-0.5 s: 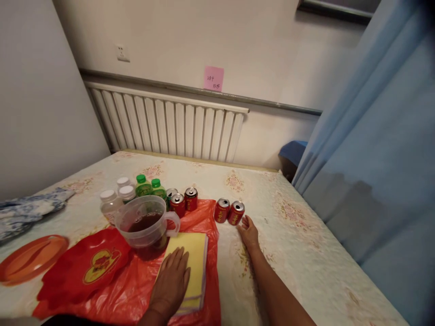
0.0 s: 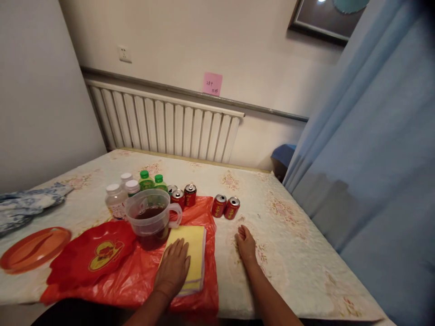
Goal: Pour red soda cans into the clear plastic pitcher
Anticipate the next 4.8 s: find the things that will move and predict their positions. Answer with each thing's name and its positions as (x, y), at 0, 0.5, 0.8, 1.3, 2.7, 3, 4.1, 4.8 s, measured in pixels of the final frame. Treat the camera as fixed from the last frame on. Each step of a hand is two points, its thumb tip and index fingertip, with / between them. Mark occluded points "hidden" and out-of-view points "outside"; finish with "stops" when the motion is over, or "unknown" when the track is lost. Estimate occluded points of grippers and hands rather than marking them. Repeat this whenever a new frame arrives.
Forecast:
right hand: (238, 234)/(240, 225) (231, 249)/(230, 238) (232, 248)/(229, 239) (232, 248)/(228, 240) (231, 248)/(228, 240) (232, 248)/(228, 241) (230, 247)/(228, 239) (193, 207)/(193, 198)

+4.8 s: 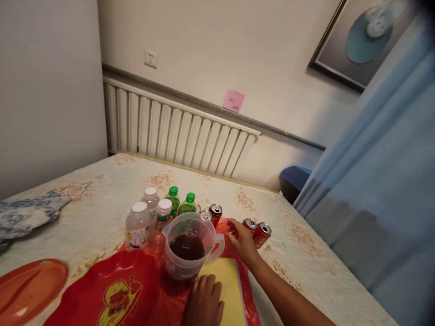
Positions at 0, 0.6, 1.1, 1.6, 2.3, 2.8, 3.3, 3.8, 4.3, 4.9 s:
red soda can: (205, 222) (204, 223) (238, 233) (246, 277) (239, 292) (234, 297) (233, 299) (231, 303) stops
left hand: (218, 301)/(223, 289) (219, 302)/(222, 291) (217, 296)/(226, 289) (232, 309)/(228, 268) (231, 316)/(237, 286) (234, 323)/(235, 284) outside/(236, 289) (230, 320)/(236, 280) (229, 312)/(234, 279) (229, 318)/(234, 278)
right hand: (229, 233)/(227, 221) (200, 224)/(199, 216) (239, 237)/(239, 219) (251, 281)/(251, 250) (245, 296)/(246, 257) (234, 311)/(236, 264) (243, 280)/(237, 271) (243, 284)/(237, 269) (233, 300)/(235, 266) (233, 309)/(234, 267)

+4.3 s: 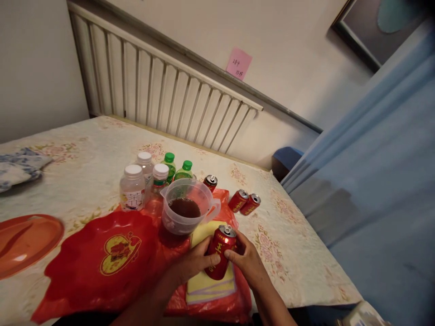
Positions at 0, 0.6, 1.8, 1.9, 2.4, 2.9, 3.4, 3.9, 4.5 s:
red soda can: (220, 253) (221, 254) (218, 253) (218, 252) (216, 249) (216, 246) (216, 245) (216, 245) (220, 247)
left hand: (220, 259)/(225, 236) (220, 263)/(225, 236) (215, 264)/(223, 240) (215, 261)/(222, 236) (216, 254)/(222, 232) (216, 251)/(220, 231) (215, 250)/(219, 228) (216, 253)/(220, 228) (224, 269)/(222, 229)
right hand: (224, 250)/(227, 226) (224, 256)/(226, 227) (214, 201)/(206, 207) (213, 202)/(207, 209) (214, 202)/(210, 212) (214, 202)/(209, 210) (214, 201)/(209, 210) (221, 205)/(215, 198) (220, 261)/(223, 230)

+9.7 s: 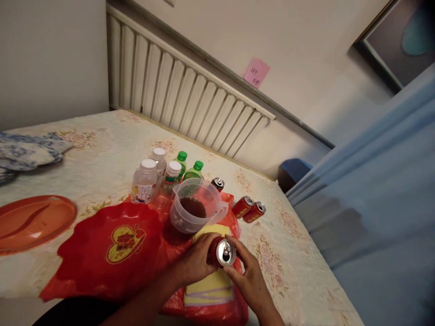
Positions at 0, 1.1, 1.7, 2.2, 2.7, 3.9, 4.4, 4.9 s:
right hand: (226, 266)/(227, 238) (226, 267)/(228, 239) (225, 266)/(228, 238) (226, 265)/(228, 238) (225, 264)/(228, 238) (225, 265)/(228, 238) (227, 262)/(231, 236) (230, 261)/(235, 232)

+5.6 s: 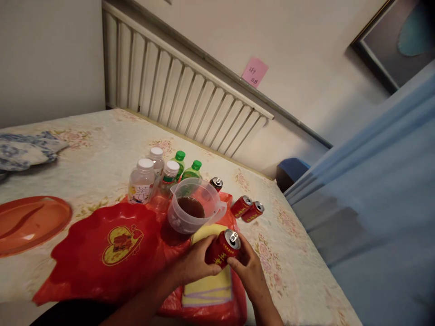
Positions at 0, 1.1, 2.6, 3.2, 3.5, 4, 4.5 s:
right hand: (228, 258)/(233, 231) (223, 264)/(229, 234) (224, 263)/(228, 235) (224, 264)/(227, 234) (223, 263)/(227, 235) (223, 262)/(225, 240) (223, 263)/(226, 240)

